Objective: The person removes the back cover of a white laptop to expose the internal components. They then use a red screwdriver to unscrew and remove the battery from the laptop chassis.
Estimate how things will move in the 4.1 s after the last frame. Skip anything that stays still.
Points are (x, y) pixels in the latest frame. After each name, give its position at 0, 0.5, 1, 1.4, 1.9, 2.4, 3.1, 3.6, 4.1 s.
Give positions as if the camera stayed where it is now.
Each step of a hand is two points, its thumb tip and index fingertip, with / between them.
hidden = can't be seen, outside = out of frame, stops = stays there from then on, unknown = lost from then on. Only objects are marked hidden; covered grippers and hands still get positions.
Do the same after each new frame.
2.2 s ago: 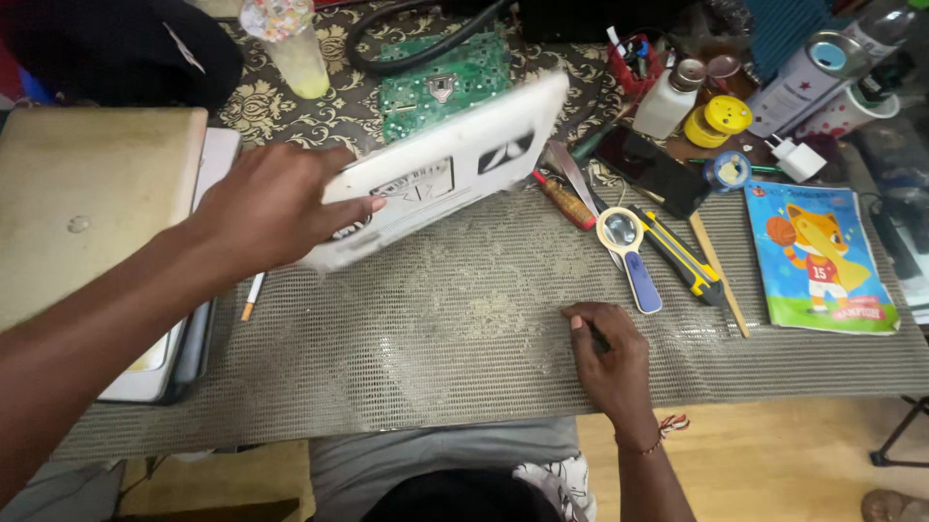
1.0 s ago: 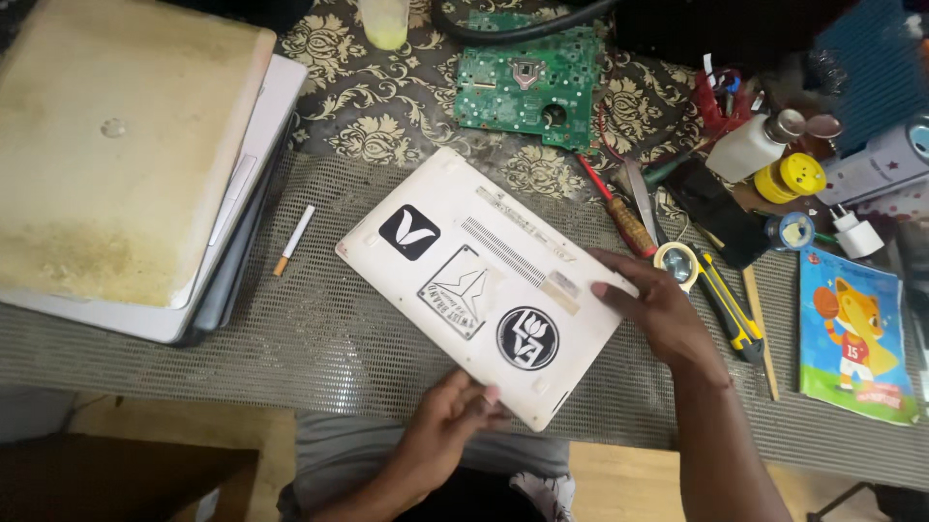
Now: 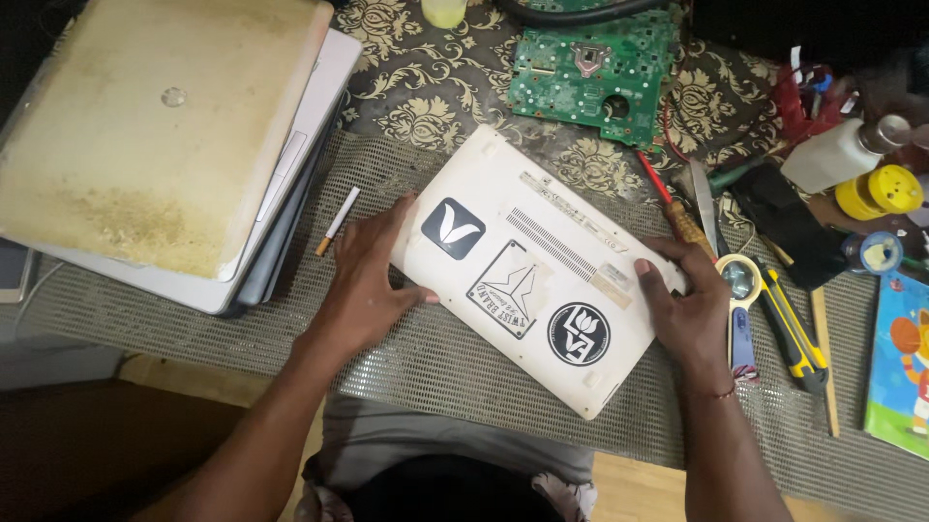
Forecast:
white laptop: (534, 271) (534, 294) (532, 300) (532, 299) (535, 305) (537, 308) (538, 312) (532, 309) (529, 303)
white laptop back cover with stickers: (534, 271) (534, 294) (532, 300) (532, 299) (535, 305) (537, 308) (538, 312) (532, 309) (529, 303)
left hand: (439, 298)/(407, 195) (432, 358)/(405, 282) (440, 378)/(401, 293) (420, 300)/(402, 235) (438, 354)/(416, 273) (450, 382)/(422, 272) (450, 385)/(419, 267) (424, 374)/(418, 291) (397, 376)/(411, 306)
right hand: (640, 259)/(647, 240) (644, 253)/(639, 244) (681, 262)/(672, 253) (707, 347)/(716, 311) (571, 350)/(575, 300) (520, 257)/(525, 224) (486, 227)/(528, 226) (519, 261)/(520, 223) (631, 344)/(631, 319)

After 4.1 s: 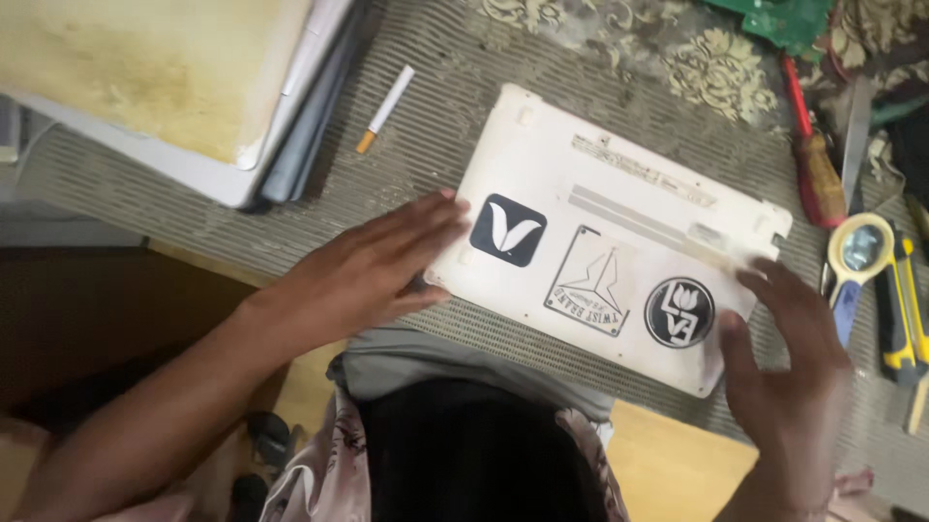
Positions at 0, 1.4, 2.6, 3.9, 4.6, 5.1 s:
left hand: (446, 304)/(472, 225) (413, 307)/(429, 249) (499, 328)/(488, 216) (504, 325)/(517, 223) (505, 327)/(525, 225) (509, 327)/(501, 215)
right hand: (734, 308)/(741, 279) (729, 322)/(762, 287) (741, 400)/(758, 350) (796, 377)/(775, 307) (799, 293)/(788, 246) (785, 274)/(775, 241)

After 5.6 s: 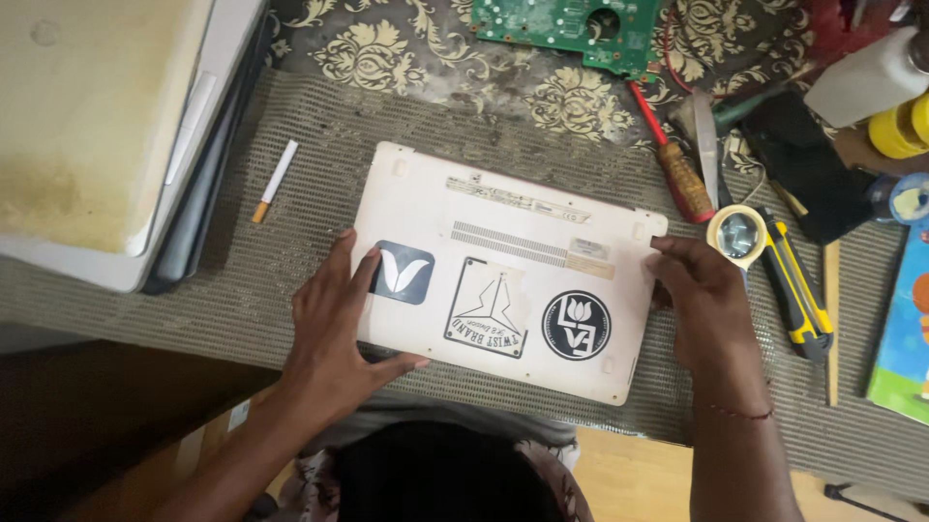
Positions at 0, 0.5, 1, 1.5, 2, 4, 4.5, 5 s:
left hand: (427, 363)/(376, 250) (401, 285)/(362, 204) (391, 356)/(370, 242) (389, 353)/(355, 258) (384, 358)/(355, 266) unknown
right hand: (652, 259)/(652, 248) (671, 251)/(665, 224) (630, 262)/(648, 234) (589, 324)/(637, 236) (590, 336)/(636, 239) (649, 296)/(661, 253) (654, 297)/(656, 270) (652, 294)/(651, 268)

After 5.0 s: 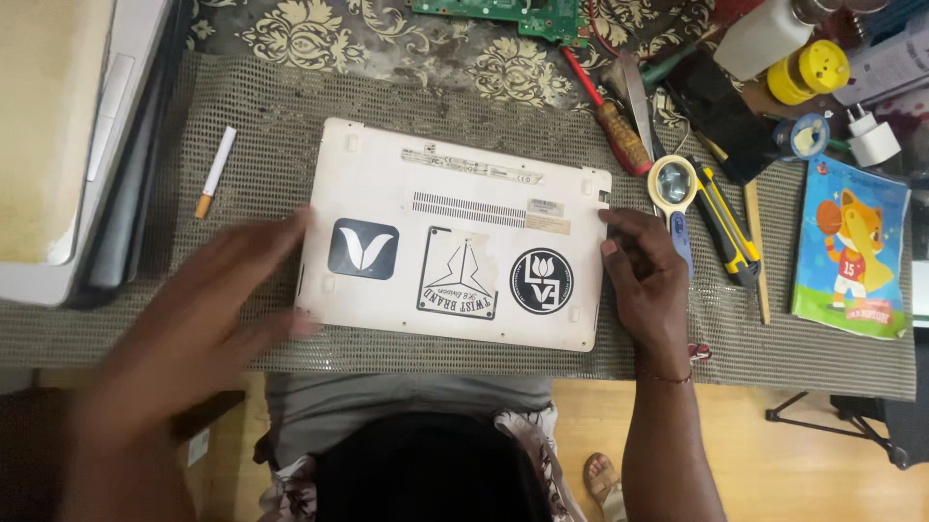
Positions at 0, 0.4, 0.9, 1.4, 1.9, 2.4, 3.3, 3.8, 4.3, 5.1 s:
white laptop: (454, 235) (454, 235) (454, 235) (454, 235) (454, 235) (454, 235) (449, 226) (441, 217) (474, 225) (484, 248)
white laptop back cover with stickers: (454, 235) (454, 235) (454, 235) (454, 235) (454, 235) (454, 235) (449, 226) (435, 218) (476, 214) (490, 232)
left hand: (309, 340)/(316, 232) (334, 317)/(314, 223) (324, 339)/(294, 217) (321, 343)/(308, 234) (346, 339)/(332, 257) (346, 339)/(329, 273) (367, 337)/(271, 234) (365, 321)/(256, 251) (385, 345)/(314, 282) (404, 398)/(346, 341)
right hand: (606, 244)/(602, 220) (592, 246)/(600, 207) (572, 240)/(578, 190) (586, 211)/(580, 184) (473, 340)/(472, 260) (438, 346)/(414, 272) (447, 320)/(379, 262) (400, 315)/(374, 254) (460, 306)/(424, 277) (483, 332)/(454, 313)

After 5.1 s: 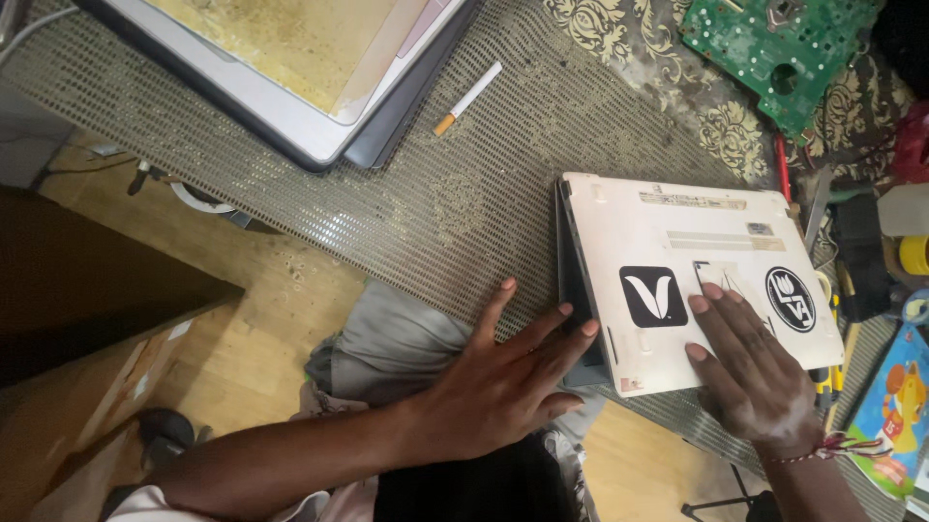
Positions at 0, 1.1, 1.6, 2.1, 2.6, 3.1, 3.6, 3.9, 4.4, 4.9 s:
white laptop: (682, 290) (685, 279) (685, 263) (692, 264) (702, 271) (615, 245) (615, 245) (604, 274) (624, 241) (624, 241)
white laptop back cover with stickers: (698, 280) (714, 272) (714, 260) (732, 263) (763, 274) (692, 252) (693, 253) (761, 233) (801, 68) outside
left hand: (583, 399)/(590, 330) (590, 338)/(607, 312) (565, 309)/(584, 291) (561, 308)/(576, 290) (545, 298)/(559, 276) (458, 254)/(465, 223) (452, 248)/(466, 222) (462, 256)/(470, 232) (469, 281)/(476, 231) (470, 257)/(477, 223)
right hand: (703, 375)/(693, 348) (695, 359)/(691, 336) (643, 357)/(658, 311) (569, 349)/(592, 288) (595, 345)/(603, 298) (639, 347)/(709, 286) (651, 341)/(700, 293) (748, 297)/(790, 256) outside outside

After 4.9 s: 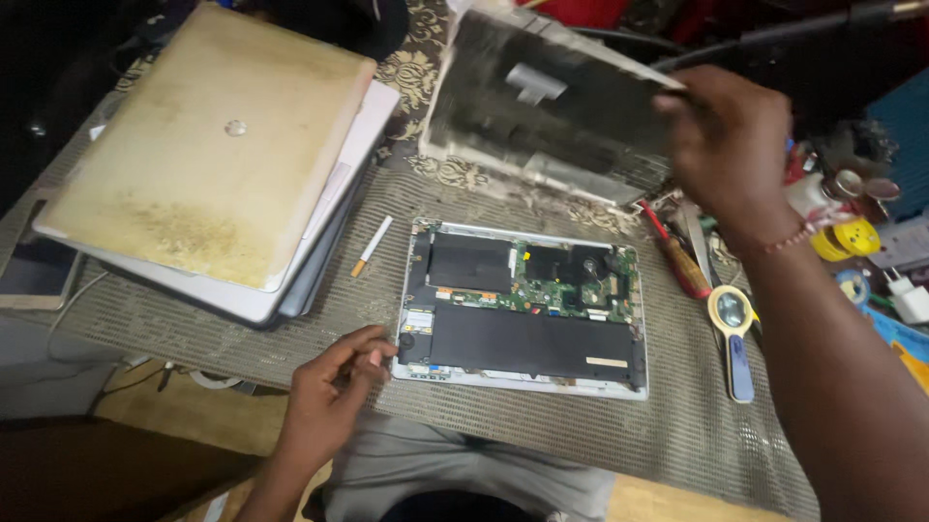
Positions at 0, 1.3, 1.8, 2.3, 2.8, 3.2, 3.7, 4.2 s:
white laptop back cover with stickers: (555, 110) (416, 112) (641, 132) (627, 162) (612, 154) stops
left hand: (377, 357)/(383, 329) (304, 151)/(291, 111) (566, 24)/(605, 0) (541, 69)/(529, 12) (466, 234)/(464, 212) (450, 233)/(463, 219) (452, 223)/(473, 208) (453, 219)/(476, 216)
right hand: (662, 97)/(669, 94) (686, 243)/(676, 237) (737, 239)/(779, 211) (730, 239)/(735, 218) (708, 217)/(733, 193) (678, 211)/(702, 180) (683, 267)/(663, 257) (651, 275)/(643, 257)

